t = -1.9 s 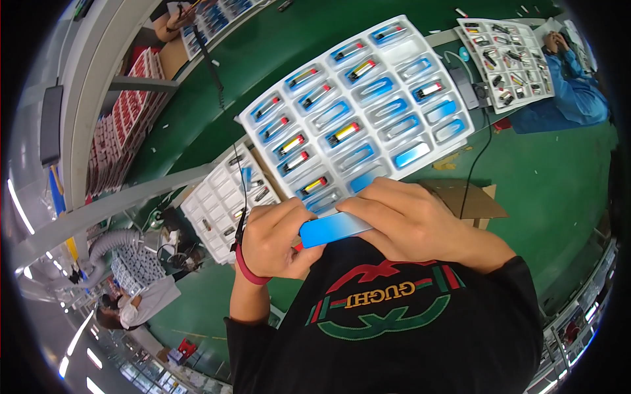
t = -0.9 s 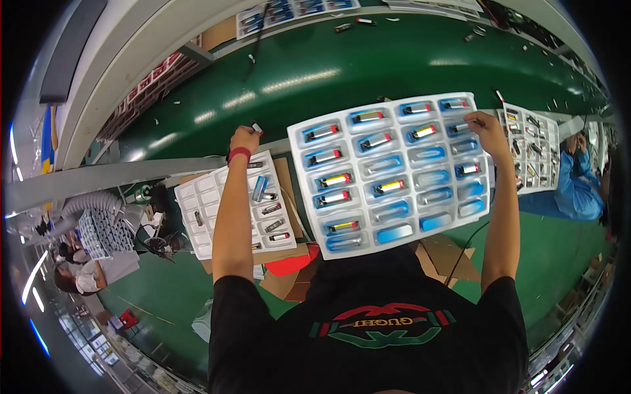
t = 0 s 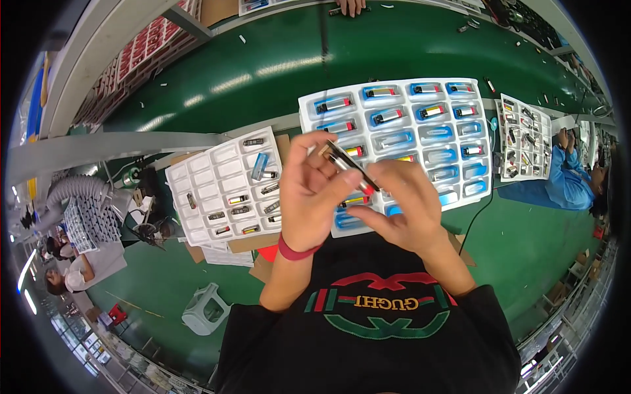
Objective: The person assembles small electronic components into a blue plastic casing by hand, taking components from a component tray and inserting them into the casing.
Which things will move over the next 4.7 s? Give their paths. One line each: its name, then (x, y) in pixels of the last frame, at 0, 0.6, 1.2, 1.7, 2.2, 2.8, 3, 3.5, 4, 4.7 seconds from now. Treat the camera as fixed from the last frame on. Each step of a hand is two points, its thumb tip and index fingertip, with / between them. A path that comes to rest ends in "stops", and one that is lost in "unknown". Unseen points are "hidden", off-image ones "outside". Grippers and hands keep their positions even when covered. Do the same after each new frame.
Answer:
silver battery module with red end: (351, 168) (405, 229) (412, 242) (403, 242) (423, 204) (441, 200) (425, 206) (405, 200) (402, 195) hidden
blue gradient plastic casing: (393, 139) (393, 139) (393, 139) (393, 139) (397, 137) (410, 198) (407, 203) (408, 203) (407, 197) (410, 213)
left hand: (349, 173)/(326, 132) (371, 241)/(376, 225) (371, 250)/(384, 243) (369, 252)/(379, 249) (390, 144)/(392, 129) (401, 210)/(407, 181) (399, 216)/(404, 187) (396, 217)/(397, 190) (396, 210)/(393, 185) (393, 216)/(393, 190)
right hand: (359, 203)/(374, 163) (419, 242)/(419, 211) (423, 251)/(421, 229) (416, 247)/(406, 234) (430, 212)/(431, 198) (457, 211)/(468, 192) (441, 216)/(453, 197) (423, 205)/(440, 188) (419, 196)/(433, 181) (416, 222)/(426, 203)

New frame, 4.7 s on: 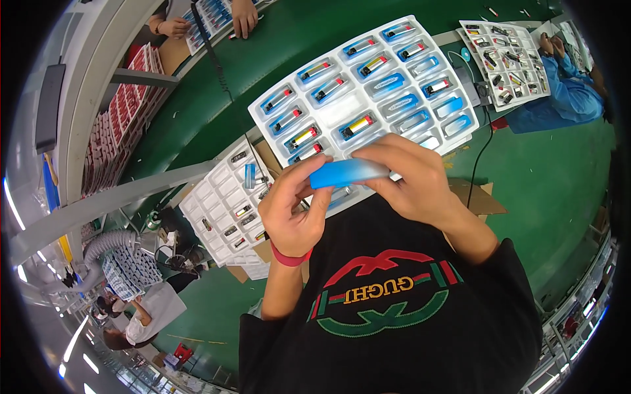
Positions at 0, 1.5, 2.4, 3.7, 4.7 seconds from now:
blue gradient plastic casing: (347, 173) (351, 186) (341, 106) stops
yellow-striped battery module with red end: hidden hidden (250, 122) (366, 175) (390, 166)
left hand: (333, 182)/(318, 156) (344, 200)/(340, 185) (247, 123)/(251, 116) (333, 198)/(326, 185) (362, 184)/(366, 172)
right hand: (364, 180)/(360, 157) (365, 189)/(358, 183) (378, 110)/(375, 100) (362, 169)/(359, 158) (397, 152)/(391, 158)

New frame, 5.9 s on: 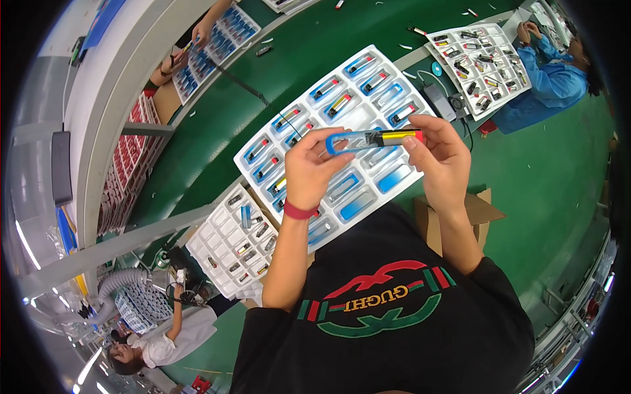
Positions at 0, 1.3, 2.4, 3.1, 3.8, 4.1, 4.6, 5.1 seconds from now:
yellow-striped battery module with red end: (396, 138) hidden hidden hidden (369, 125) (362, 125) (351, 125) (351, 125)
blue gradient plastic casing: (353, 142) (319, 204) (323, 236) (325, 247) (369, 126) (361, 126) (350, 125) (350, 125)
yellow-striped battery module with red end: hidden hidden hidden hidden (249, 145) (249, 145) (238, 143) (209, 156)
left hand: (352, 158)/(342, 128) (320, 212)/(315, 191) (312, 238)/(303, 229) (319, 250)/(310, 242) (232, 183)/(230, 176) (255, 146)/(258, 137) (254, 155)/(249, 141) (223, 154)/(220, 148)
right hand: (406, 140)/(407, 124) (335, 209)/(338, 191) (341, 246)/(330, 225) (340, 253)/(330, 237) (377, 125)/(371, 117) (374, 127)/(367, 113) (355, 154)/(348, 137) (346, 190)/(341, 172)

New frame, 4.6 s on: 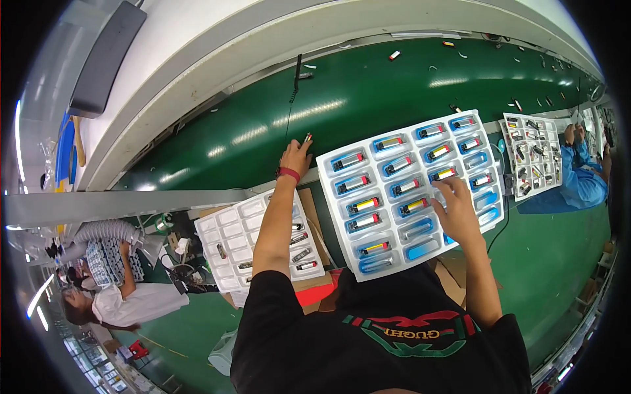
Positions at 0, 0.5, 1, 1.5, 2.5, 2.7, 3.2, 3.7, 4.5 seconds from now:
yellow-striped battery module with red end: (308, 140) (289, 142) (447, 285) (527, 256) (429, 287) (433, 281) (508, 241) (556, 212) (556, 190)
left hand: (308, 157)/(309, 141) (290, 145)/(285, 136) (413, 269)/(403, 254) (479, 259)/(472, 245) (405, 283)/(407, 280) (408, 283)/(410, 279) (467, 250)/(473, 244) (501, 230)/(506, 211) (466, 159)/(470, 149)
right hand: (437, 202)/(438, 184) (429, 234)/(433, 216) (419, 270)/(417, 243) (485, 241)/(470, 241) (430, 263)/(426, 279) (431, 263)/(426, 278) (482, 234)/(474, 253) (528, 221)/(519, 210) (532, 196)/(526, 186)

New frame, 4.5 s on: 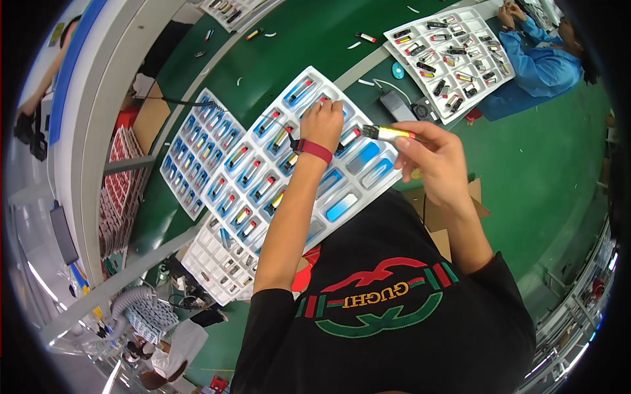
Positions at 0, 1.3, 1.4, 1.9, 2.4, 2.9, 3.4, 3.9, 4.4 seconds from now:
yellow-striped battery module with red end: (388, 134) (284, 201) (286, 200) (275, 203) (270, 206) (295, 208) (301, 217) (307, 203) (312, 191)
blue gradient plastic casing: hidden (289, 201) (290, 199) (274, 204) (271, 213) (299, 204) (303, 217) (312, 196) (307, 197)
left hand: (337, 118)/(336, 106) (279, 227)/(261, 209) (279, 224)/(262, 207) (276, 226)/(256, 211) (276, 237)/(257, 228) (309, 234)/(287, 237) (308, 239)/(277, 232) (312, 212)/(296, 197) (304, 215)/(288, 197)
right hand: (398, 140)/(393, 127) (297, 201)/(300, 176) (298, 199)/(300, 174) (282, 200)/(283, 174) (278, 188)/(275, 173) (301, 183)/(295, 177) (309, 216)/(302, 186) (322, 194)/(312, 197) (324, 180)/(321, 168)

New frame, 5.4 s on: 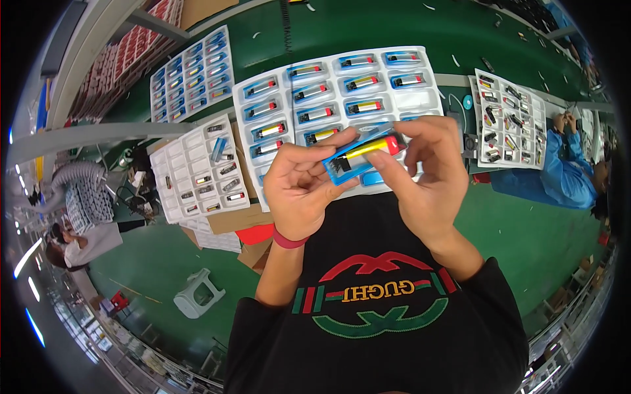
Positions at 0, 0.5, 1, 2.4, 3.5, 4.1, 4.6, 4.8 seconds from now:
yellow-striped battery module with red end: (366, 154) (351, 148) (344, 151) (369, 167) (365, 150) (348, 212) (350, 219) (348, 227)
blue gradient plastic casing: (359, 155) (347, 150) (341, 153) (362, 168) (353, 154) (359, 234) (360, 238) (354, 244)
left hand: (352, 185)/(329, 154) (345, 180)/(314, 156) (340, 175)/(312, 157) (354, 193)/(331, 167) (338, 176)/(322, 156) (320, 207)/(318, 191) (335, 227)/(328, 210) (342, 242)/(325, 221)
right hand: (373, 156)/(401, 128) (366, 155)/(386, 132) (366, 150)/(370, 131) (380, 172)/(397, 138) (364, 166)/(390, 126) (382, 221)/(391, 200) (374, 234)/(386, 209) (377, 241)/(387, 220)

